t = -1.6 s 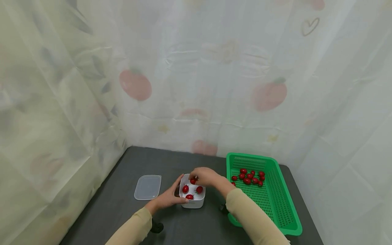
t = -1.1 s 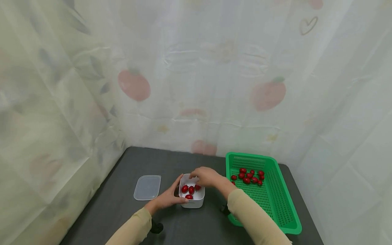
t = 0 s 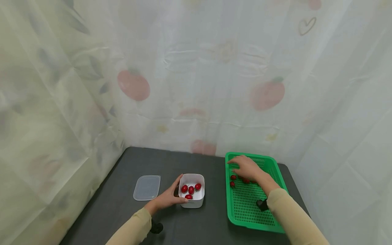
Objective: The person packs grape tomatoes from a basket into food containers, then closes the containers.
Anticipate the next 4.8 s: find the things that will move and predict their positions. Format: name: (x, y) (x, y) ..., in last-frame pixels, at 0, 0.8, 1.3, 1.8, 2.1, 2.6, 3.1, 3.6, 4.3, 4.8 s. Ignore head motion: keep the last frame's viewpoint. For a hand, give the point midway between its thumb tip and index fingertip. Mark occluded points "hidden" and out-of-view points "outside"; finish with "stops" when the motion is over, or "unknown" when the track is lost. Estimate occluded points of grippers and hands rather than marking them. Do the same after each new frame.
red grape tomato: (246, 181) (246, 181) (246, 180) (246, 180) (246, 182) (248, 189) (248, 190) (248, 191) (246, 174) (230, 173)
right hand: (226, 168) (243, 177) (243, 180) (243, 181) (244, 182) (246, 187) (246, 190) (245, 192) (240, 176) (225, 175)

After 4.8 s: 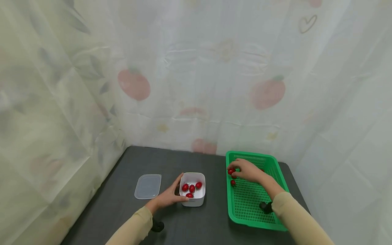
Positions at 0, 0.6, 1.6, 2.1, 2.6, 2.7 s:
red grape tomato: (231, 171) (214, 173) (198, 181) (197, 183) (197, 196) (197, 196)
right hand: (226, 174) (209, 176) (194, 183) (192, 186) (193, 181) (195, 180)

